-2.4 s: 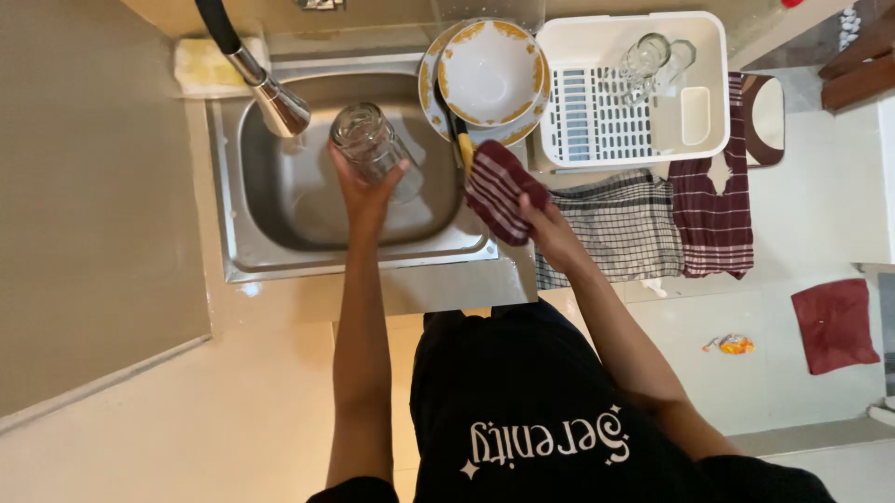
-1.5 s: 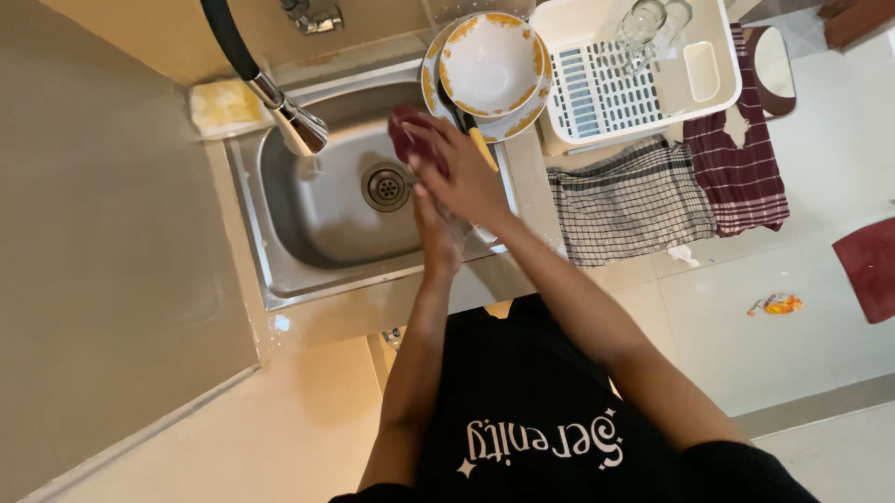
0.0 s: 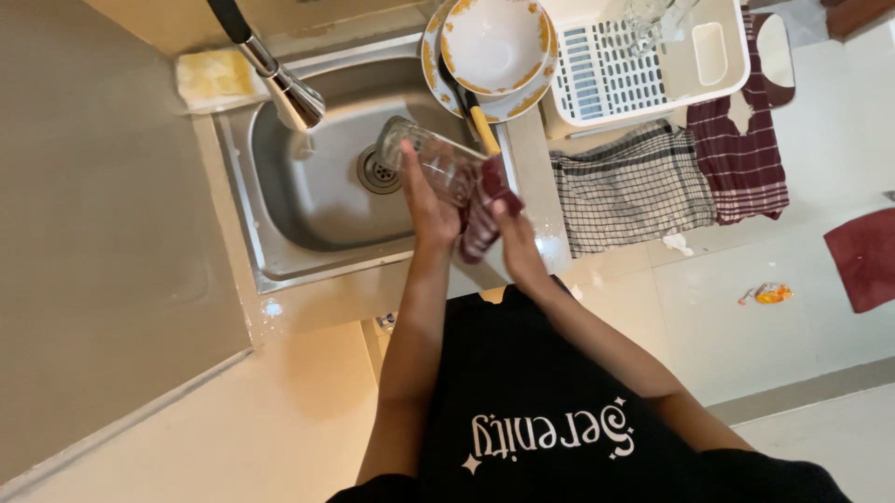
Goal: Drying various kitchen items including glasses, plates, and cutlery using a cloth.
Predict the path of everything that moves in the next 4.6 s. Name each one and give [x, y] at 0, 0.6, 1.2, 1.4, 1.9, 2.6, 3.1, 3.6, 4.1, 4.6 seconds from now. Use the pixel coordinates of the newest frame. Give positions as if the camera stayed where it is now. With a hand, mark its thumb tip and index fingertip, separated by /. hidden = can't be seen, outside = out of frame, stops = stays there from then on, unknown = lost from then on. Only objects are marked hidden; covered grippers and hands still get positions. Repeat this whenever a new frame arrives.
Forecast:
clear glass mug: [431, 161] [423, 157] [442, 161] [425, 152] [433, 155] [455, 145] [449, 136] [456, 158] [432, 198] [454, 206]
maroon striped drying cloth: [488, 207] [468, 181] [479, 178] [465, 173] [452, 167] [449, 144] [438, 129] [448, 150] [413, 184] [452, 202]
left hand: [399, 145]/[413, 139] [398, 145]/[413, 129] [413, 160]/[429, 130] [392, 153]/[431, 122] [394, 156]/[437, 122] [422, 163]/[423, 131] [468, 160]/[431, 113] [460, 186]/[440, 126] [423, 202]/[410, 151] [458, 229]/[439, 140]
right hand: [499, 203]/[482, 206] [475, 212]/[469, 182] [505, 194]/[497, 180] [501, 203]/[487, 176] [486, 208]/[492, 188] [470, 180]/[470, 145] [477, 185]/[477, 163] [481, 185]/[471, 140] [446, 221]/[429, 213] [479, 209]/[456, 187]

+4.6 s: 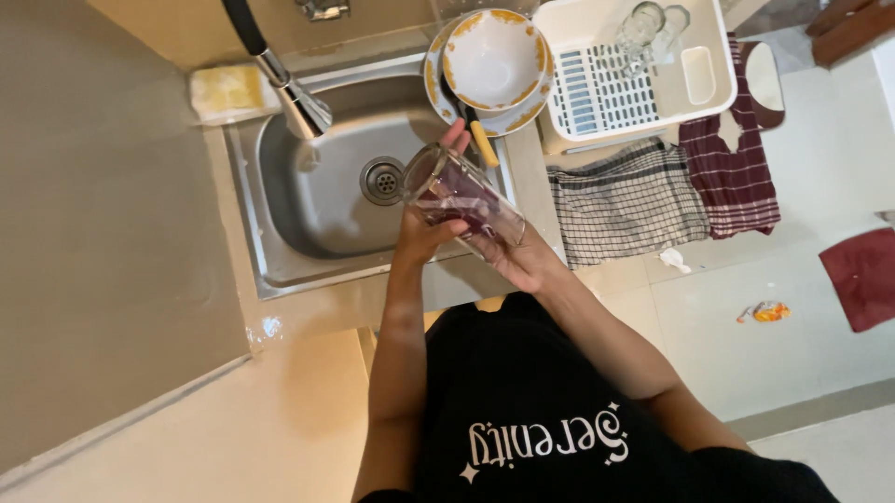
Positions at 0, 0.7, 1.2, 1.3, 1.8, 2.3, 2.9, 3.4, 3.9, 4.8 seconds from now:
clear glass mug: [461, 201] [461, 169] [427, 146] [438, 148] [421, 157] [407, 162] [428, 154] [477, 167] [472, 170] [461, 129]
maroon striped drying cloth: [459, 200] [455, 169] [570, 178] [534, 157] [476, 160] [456, 210] [480, 190] [503, 143] [485, 203] [490, 145]
left hand: [467, 220]/[450, 137] [462, 172]/[450, 140] [446, 150]/[406, 121] [464, 154]/[421, 124] [429, 169]/[412, 146] [391, 163]/[375, 158] [396, 155]/[403, 137] [450, 163]/[456, 136] [447, 155]/[447, 127] [469, 160]/[446, 143]
right hand: [486, 205]/[463, 186] [483, 206]/[477, 188] [590, 182]/[582, 168] [540, 188]/[546, 181] [461, 168]/[474, 134] [470, 248]/[442, 207] [485, 202]/[502, 158] [500, 150]/[486, 142] [505, 164]/[458, 172] [467, 151]/[467, 141]

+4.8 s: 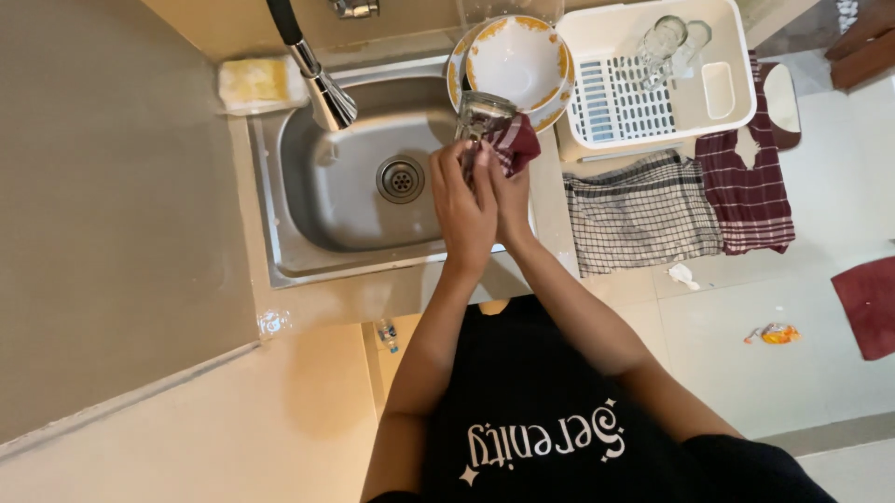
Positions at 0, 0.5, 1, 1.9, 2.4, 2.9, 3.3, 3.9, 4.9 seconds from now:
clear glass mug: [484, 129] [491, 169] [459, 156] [535, 124] [574, 105] [583, 107] [596, 123] [591, 114] [583, 119]
maroon striped drying cloth: [510, 145] [505, 125] [492, 149] [632, 110] [732, 54] [761, 46] [669, 116] [763, 63] [792, 74]
left hand: [491, 158]/[470, 140] [441, 157]/[453, 155] [418, 162]/[435, 158] [472, 155]/[488, 152] [471, 131]/[504, 127] [558, 132]/[518, 97] [579, 161]/[545, 95] [561, 144]/[553, 118] [573, 134]/[564, 127]
right hand: [487, 151]/[487, 141] [521, 112]/[476, 126] [459, 170]/[494, 99] [545, 152]/[564, 124] [595, 133]/[601, 108] [598, 139]/[614, 116] [586, 159]/[559, 153] [608, 142]/[625, 117] [596, 160]/[620, 130]

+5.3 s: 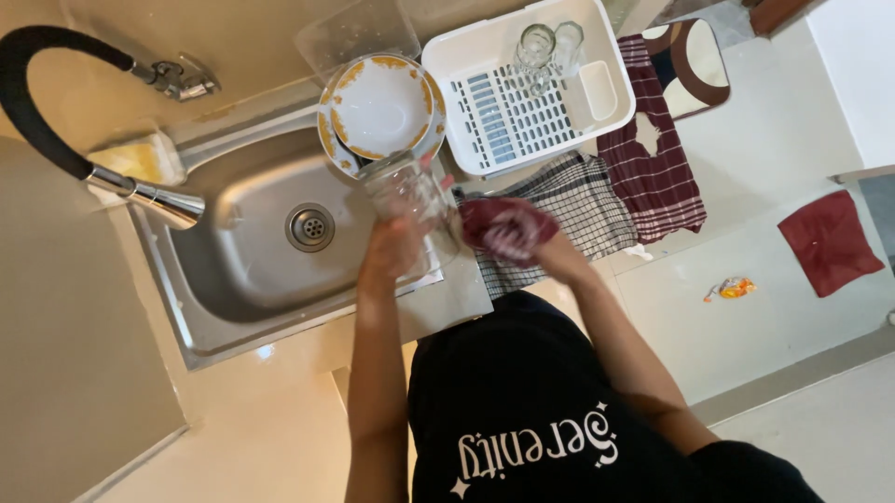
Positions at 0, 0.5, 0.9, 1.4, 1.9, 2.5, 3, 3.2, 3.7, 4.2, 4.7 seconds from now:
clear glass mug: [408, 207] [472, 232] [489, 234] [529, 192] [551, 93] [549, 98] [541, 99] stops
maroon striped drying cloth: [506, 229] [525, 183] [525, 183] [525, 183] [467, 171] [414, 189] [374, 233] [375, 237] [404, 213] [410, 171] [408, 151]
left hand: [404, 219]/[409, 158] [476, 237]/[485, 189] [496, 229]/[502, 208] [448, 190]/[493, 205] [424, 234]/[433, 226] [409, 241]/[413, 228] [407, 242]/[409, 225] [401, 230]/[406, 215] [358, 133]/[344, 135] [339, 121]/[334, 115] [342, 122]/[335, 123]
right hand: [509, 234]/[507, 203] [500, 177]/[527, 140] [518, 239]/[478, 179] [557, 209]/[546, 150] [532, 110]/[568, 69] [533, 113]/[567, 79] [446, 231]/[429, 213] [438, 232]/[434, 212] [483, 190]/[469, 187] [473, 166]/[493, 166] [468, 153]/[484, 151]

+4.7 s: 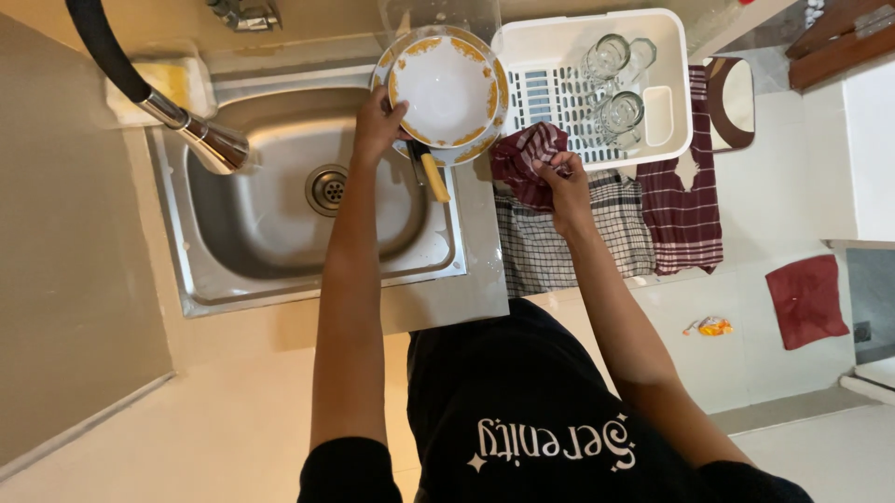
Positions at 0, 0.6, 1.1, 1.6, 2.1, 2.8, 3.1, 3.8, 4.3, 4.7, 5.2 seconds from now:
maroon striped drying cloth: [529, 163] [535, 152] [555, 151] [491, 192] [370, 264] [310, 287] [311, 302] [388, 259] [438, 243] [433, 246] [422, 265]
clear rectangular plastic lid: [439, 14] [439, 14] [443, 3] [403, 107] [396, 183] [364, 218] [368, 226] [402, 196] [452, 198] [450, 198] [430, 209]
left hand: [407, 103]/[399, 102] [399, 39]/[383, 35] [397, 13]/[381, 3] [374, 156]/[354, 148] [383, 256]/[369, 223] [360, 265]/[343, 239] [377, 271]/[360, 253] [393, 349]/[374, 316] outside outside [365, 381]/[347, 329]
right hand: [538, 163]/[555, 164] [539, 166]/[552, 162] [551, 170]/[565, 166] [495, 219]/[478, 200] [406, 259]/[402, 217] [371, 289]/[362, 235] [370, 301]/[371, 236] [437, 260]/[442, 214] [464, 252]/[493, 208] [465, 252]/[493, 216] [464, 251]/[463, 229]

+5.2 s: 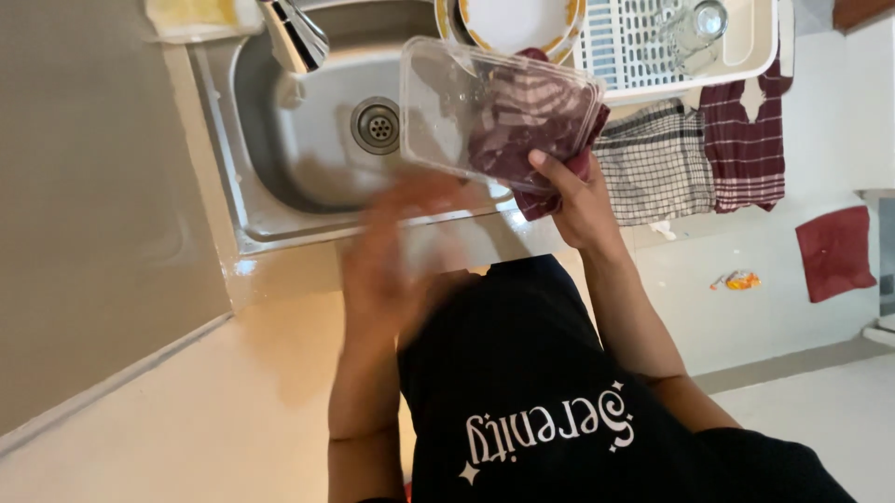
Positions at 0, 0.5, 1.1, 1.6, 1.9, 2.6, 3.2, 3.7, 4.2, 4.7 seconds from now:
maroon striped drying cloth: [538, 129] [613, 66] [429, 80] [467, 56] [410, 118] [445, 93] [415, 130] [492, 109] [499, 104] [447, 105]
clear rectangular plastic lid: [498, 115] [439, 96] [443, 97] [439, 123] [437, 99] [429, 141] [400, 88] [466, 115] [449, 103] [438, 83]
left hand: [478, 250]/[453, 201] [388, 110]/[404, 70] [401, 121]/[420, 91] [395, 140]/[414, 96] [380, 140]/[403, 105] [410, 160]/[403, 120] [372, 141]/[365, 95] [470, 176]/[488, 133] [455, 162]/[403, 119] [421, 145]/[424, 106]
right hand: [537, 156]/[533, 136] [637, 104]/[609, 80] [425, 117]/[418, 72] [465, 94]/[473, 47] [428, 160]/[402, 122] [462, 113]/[434, 94] [433, 172]/[418, 127] [557, 60]/[485, 75] [488, 104]/[492, 80] [447, 151]/[450, 105]

